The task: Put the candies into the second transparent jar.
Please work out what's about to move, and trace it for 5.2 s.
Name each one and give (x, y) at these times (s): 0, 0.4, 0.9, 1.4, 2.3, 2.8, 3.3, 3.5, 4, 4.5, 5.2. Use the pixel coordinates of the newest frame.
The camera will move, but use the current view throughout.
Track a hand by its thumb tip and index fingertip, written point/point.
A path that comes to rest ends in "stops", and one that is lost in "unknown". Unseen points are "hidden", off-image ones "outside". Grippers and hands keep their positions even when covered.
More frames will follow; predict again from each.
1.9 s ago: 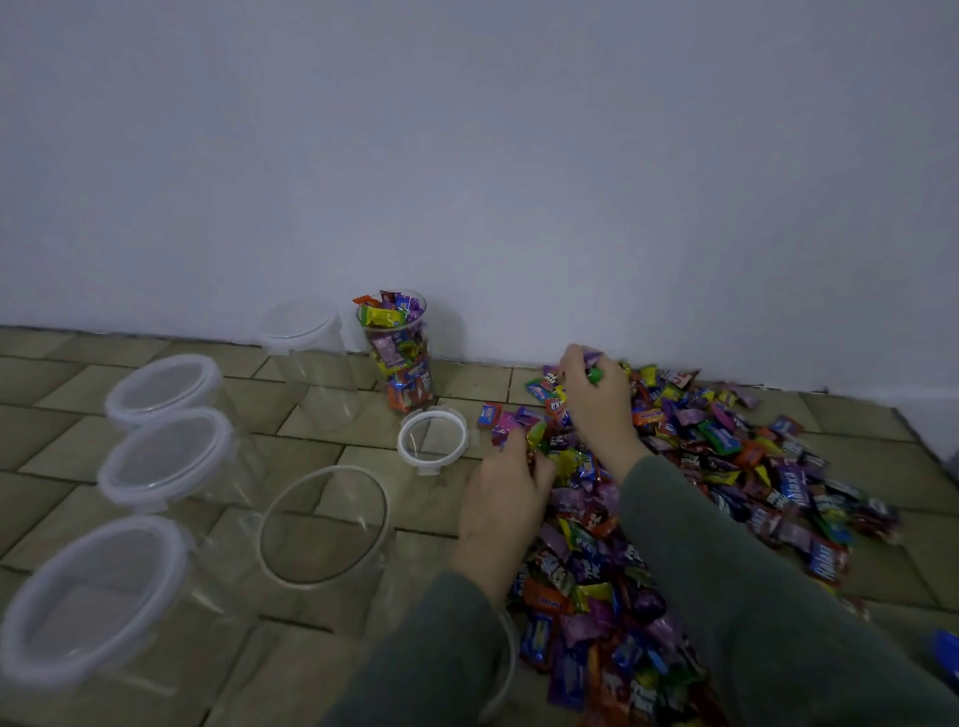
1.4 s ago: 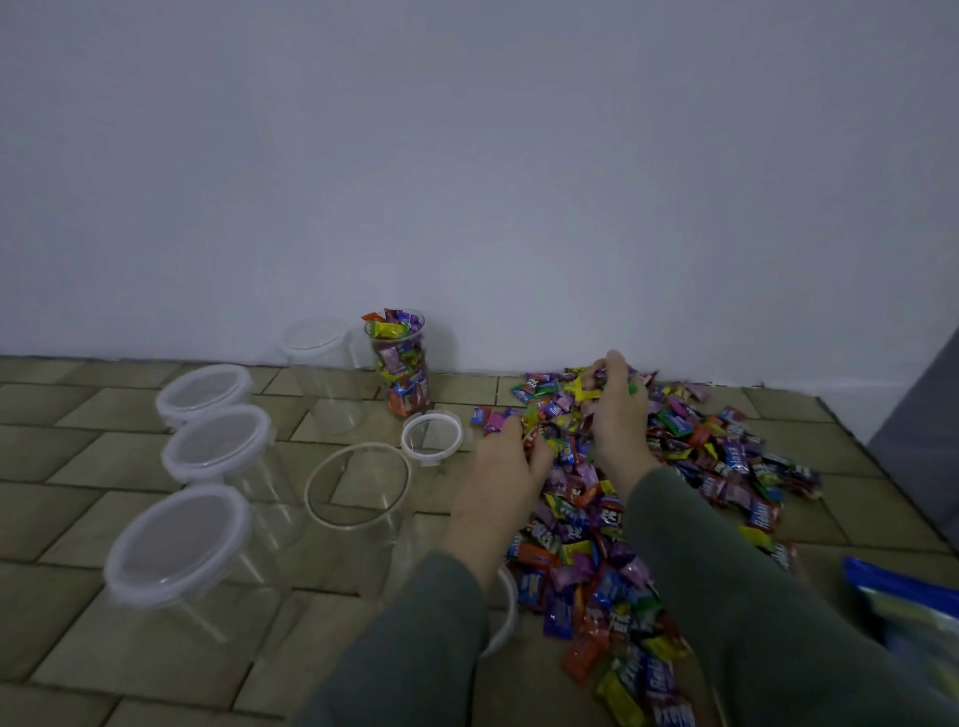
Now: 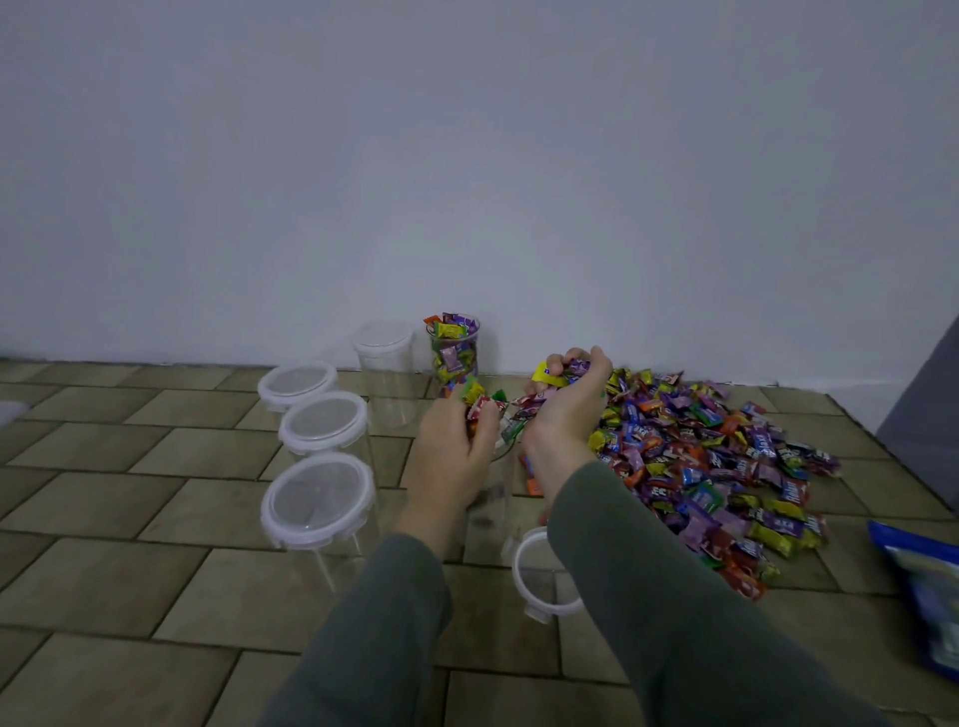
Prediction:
handful of wrapped candies: (474, 402) (478, 519) (478, 519) hidden hidden hidden hidden hidden hidden hidden hidden
handful of wrapped candies: (557, 381) (541, 385) (500, 378) (490, 422) hidden hidden hidden hidden hidden hidden hidden
handful of wrapped candies: hidden hidden hidden hidden hidden hidden hidden hidden (587, 387) (599, 347) (543, 341)
handful of wrapped candies: hidden hidden hidden hidden hidden hidden hidden hidden (616, 376) (661, 351) (663, 377)
left hand: (490, 402)/(482, 429) (487, 426)/(460, 391) (425, 421)/(468, 421) (425, 423)/(467, 419) (611, 404)/(608, 385) (606, 401)/(578, 391) (598, 390)/(582, 370) (592, 387)/(580, 374) (587, 382)/(580, 388) (608, 340)/(606, 350) (558, 329)/(555, 328)
right hand: (583, 349)/(563, 361) (562, 352)/(543, 367) (502, 349)/(486, 373) (447, 421)/(453, 423) (611, 425)/(603, 423) (649, 398)/(644, 394) (599, 383)/(601, 368) (595, 383)/(600, 378) (606, 376)/(604, 374) (654, 338)/(652, 335) (669, 348)/(654, 357)

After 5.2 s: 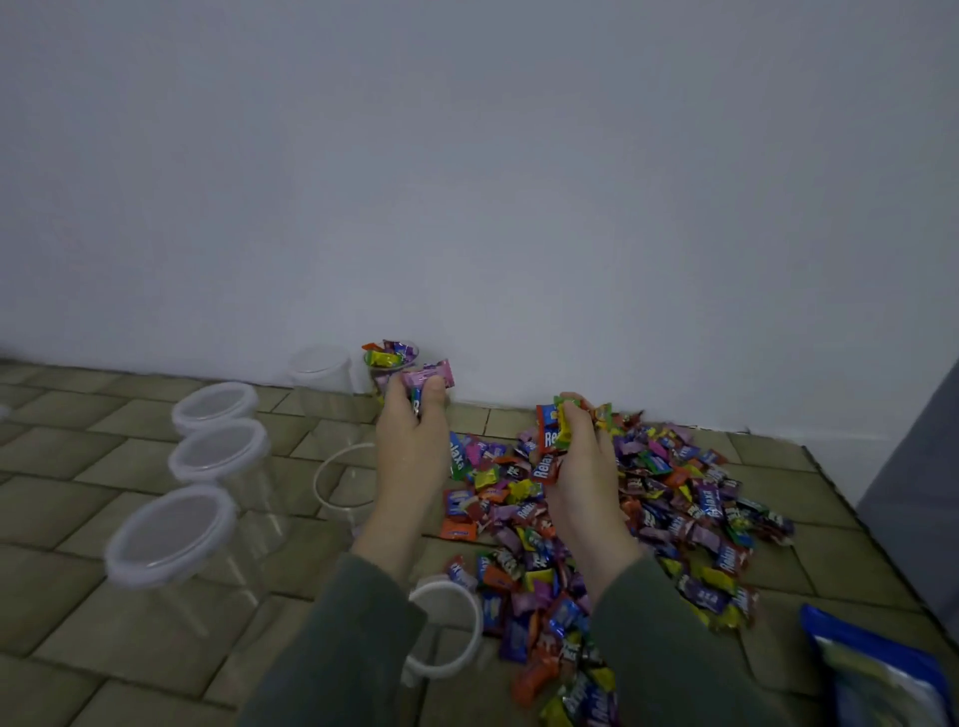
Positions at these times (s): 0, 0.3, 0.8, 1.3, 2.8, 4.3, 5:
handful of wrapped candies: (418, 384) (336, 390) (331, 429) hidden hidden hidden hidden
handful of wrapped candies: (565, 426) (471, 427) (402, 413) (402, 417) hidden hidden hidden
left hand: (433, 372)/(436, 370) (341, 378)/(345, 373) (344, 426)/(348, 420) (332, 438)/(370, 441) (340, 433)/(351, 419) (493, 498)/(476, 495) (477, 483)/(466, 468)
right hand: (561, 396)/(567, 401) (465, 404)/(469, 401) (405, 394)/(400, 392) (405, 391)/(406, 389) (443, 444)/(438, 450) (467, 454)/(475, 444) (473, 452)/(485, 457)

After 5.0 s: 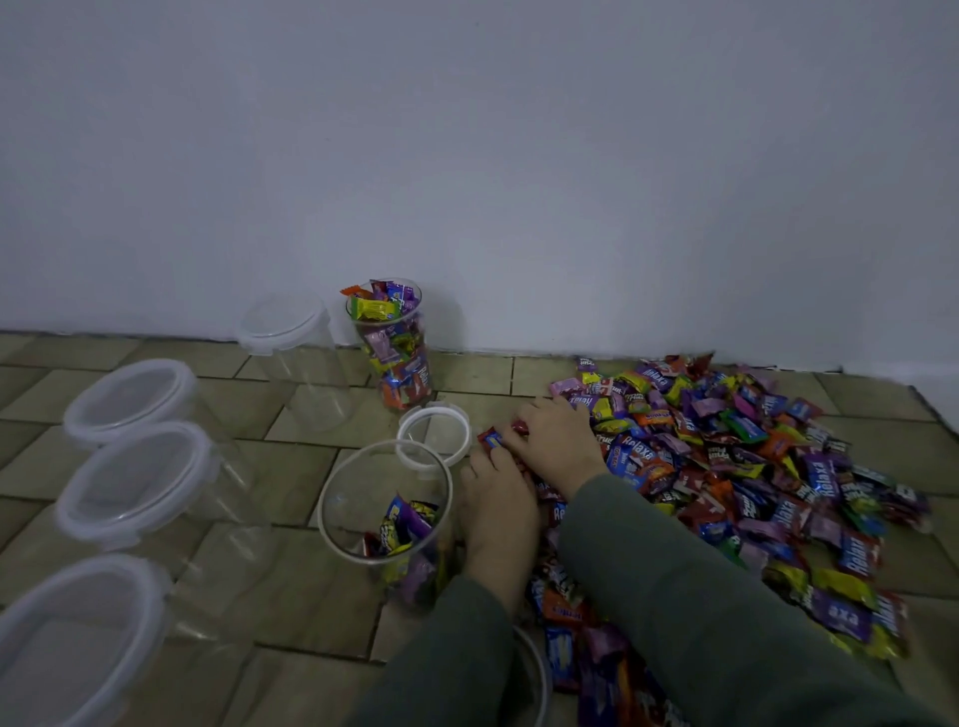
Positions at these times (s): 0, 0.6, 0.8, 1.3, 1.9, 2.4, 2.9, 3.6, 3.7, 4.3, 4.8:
handful of wrapped candies: (490, 442) (488, 445) (491, 450) (482, 394) (340, 434) (356, 483) hidden hidden hidden hidden hidden
handful of wrapped candies: (521, 429) (577, 403) (630, 400) (625, 392) (447, 406) (435, 416) (423, 414) (385, 500) hidden hidden hidden
left hand: (515, 464)/(497, 443) (531, 446)/(523, 458) (554, 426)/(544, 446) (506, 359)/(501, 379) (346, 402)/(351, 415) (365, 444)/(372, 448) (324, 446)/(408, 449) (326, 449)/(405, 449) (326, 448)/(407, 448) (332, 431)/(351, 406) (571, 433)/(579, 414)
right hand: (504, 423)/(518, 424) (556, 390)/(567, 428) (611, 373)/(623, 422) (646, 343)/(632, 392) (481, 359)/(453, 419) (475, 364)/(445, 432) (439, 347)/(410, 382) (371, 411)/(360, 403) (371, 407)/(363, 405) (487, 420)/(480, 421) (614, 445)/(608, 449)

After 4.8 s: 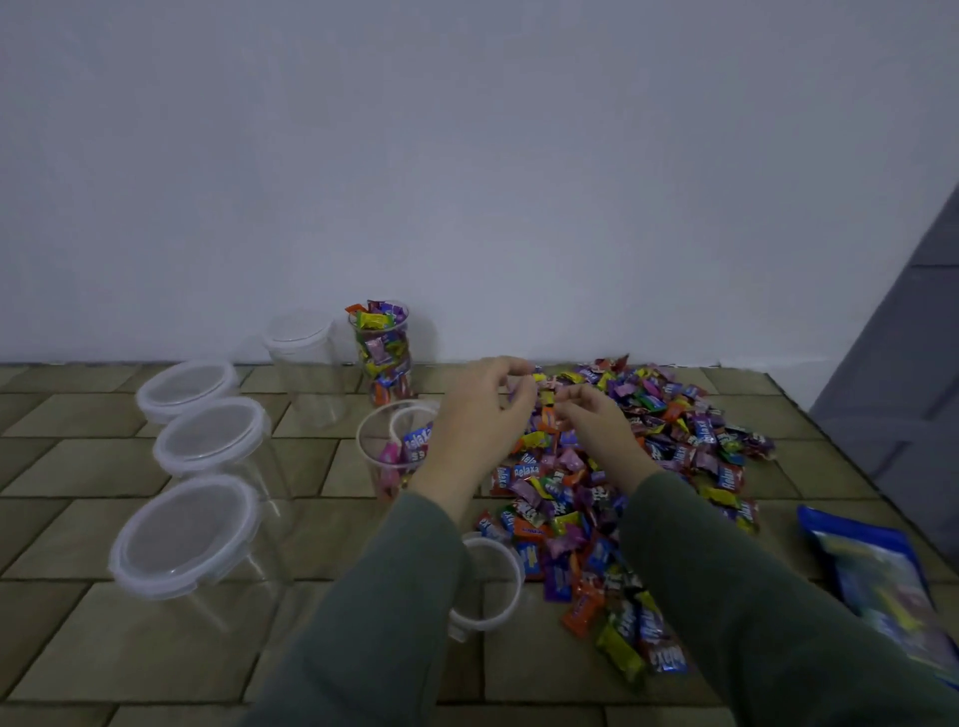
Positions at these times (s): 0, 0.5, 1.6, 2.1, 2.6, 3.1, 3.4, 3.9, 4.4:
handful of wrapped candies: hidden hidden (561, 379) (564, 348) (563, 319) (532, 307) (440, 315) (390, 359) (398, 441)
handful of wrapped candies: hidden hidden (584, 369) (595, 339) (619, 321) (596, 318) (533, 331) (467, 355) (452, 360)
left hand: (529, 373)/(533, 366) (583, 403)/(573, 391) (564, 378)/(550, 381) (564, 349)/(559, 362) (567, 318)/(562, 340) (538, 306)/(536, 330) (444, 317)/(447, 339) (397, 363)/(404, 375) (380, 399)/(389, 386)
right hand: (558, 403)/(554, 405) (620, 392)/(620, 397) (581, 363)/(589, 368) (587, 335)/(583, 347) (616, 312)/(599, 321) (595, 303)/(570, 313) (538, 311)/(509, 324) (473, 335)/(449, 344) (465, 337)/(446, 344)

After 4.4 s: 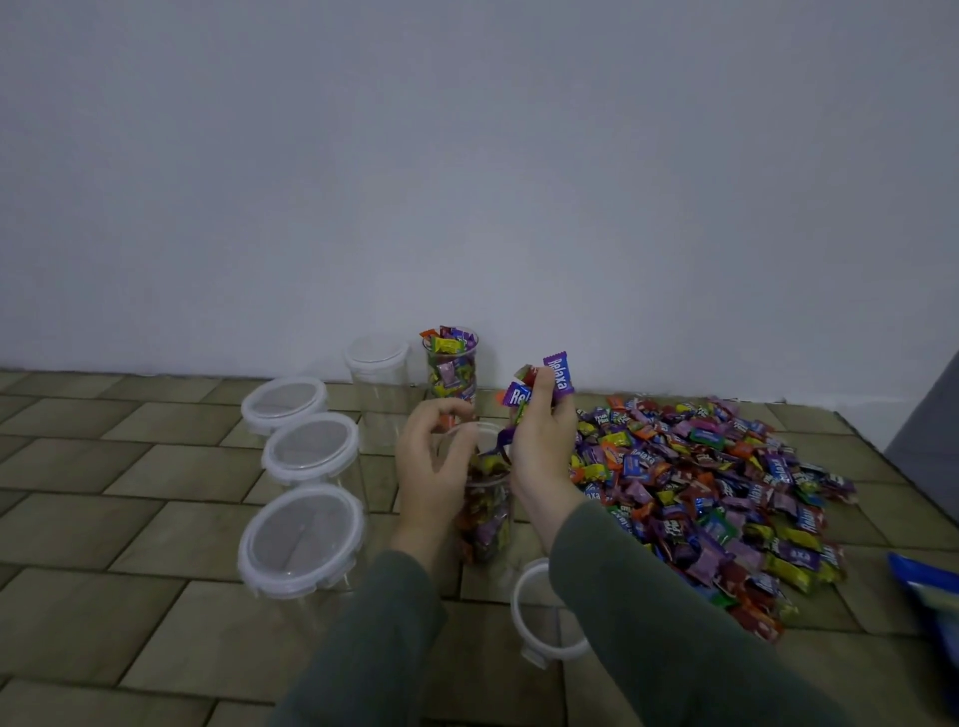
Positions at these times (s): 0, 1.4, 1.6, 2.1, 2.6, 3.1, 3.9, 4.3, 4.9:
handful of wrapped candies: (535, 387) (485, 459) hidden hidden hidden hidden hidden hidden hidden
handful of wrapped candies: hidden hidden hidden hidden hidden hidden (560, 434) (585, 408) (675, 371)
left hand: (471, 421)/(476, 410) (440, 422)/(484, 428) (443, 420)/(485, 425) (445, 424)/(488, 428) (453, 397)/(466, 387) (595, 464)/(576, 441) (560, 448)/(543, 440) (552, 452)/(549, 446) (597, 385)/(596, 385)
right hand: (550, 366)/(529, 372) (479, 467)/(467, 448) (480, 465)/(478, 454) (488, 454)/(491, 451) (549, 413)/(542, 414) (597, 436)/(594, 442) (551, 424)/(558, 422) (571, 404)/(586, 423) (685, 344)/(665, 361)

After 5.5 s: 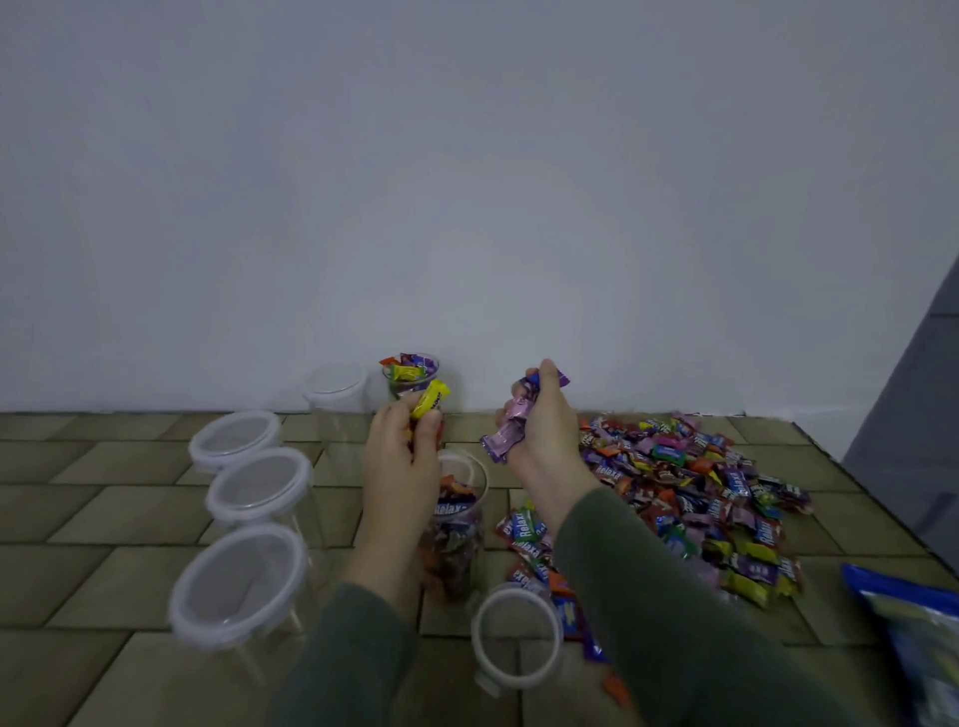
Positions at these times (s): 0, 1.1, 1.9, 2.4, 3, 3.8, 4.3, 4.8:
handful of wrapped candies: (427, 405) (434, 489) hidden hidden hidden hidden hidden hidden
handful of wrapped candies: (520, 408) (462, 418) (438, 481) (449, 484) stops
handful of wrapped candies: hidden hidden hidden hidden hidden (541, 456) (551, 458) (550, 391)
left hand: (429, 409)/(432, 396) (388, 453)/(446, 462) (399, 455)/(444, 461) (411, 451)/(438, 456) (558, 463)/(563, 448) (510, 493)/(510, 490) (509, 489)/(507, 485) (526, 428)/(523, 406)
right hand: (539, 361)/(524, 378) (456, 391)/(440, 411) (423, 485)/(414, 461) (452, 448)/(452, 437) (565, 462)/(564, 464) (546, 455)/(542, 453) (564, 464)/(553, 471) (539, 398)/(552, 391)

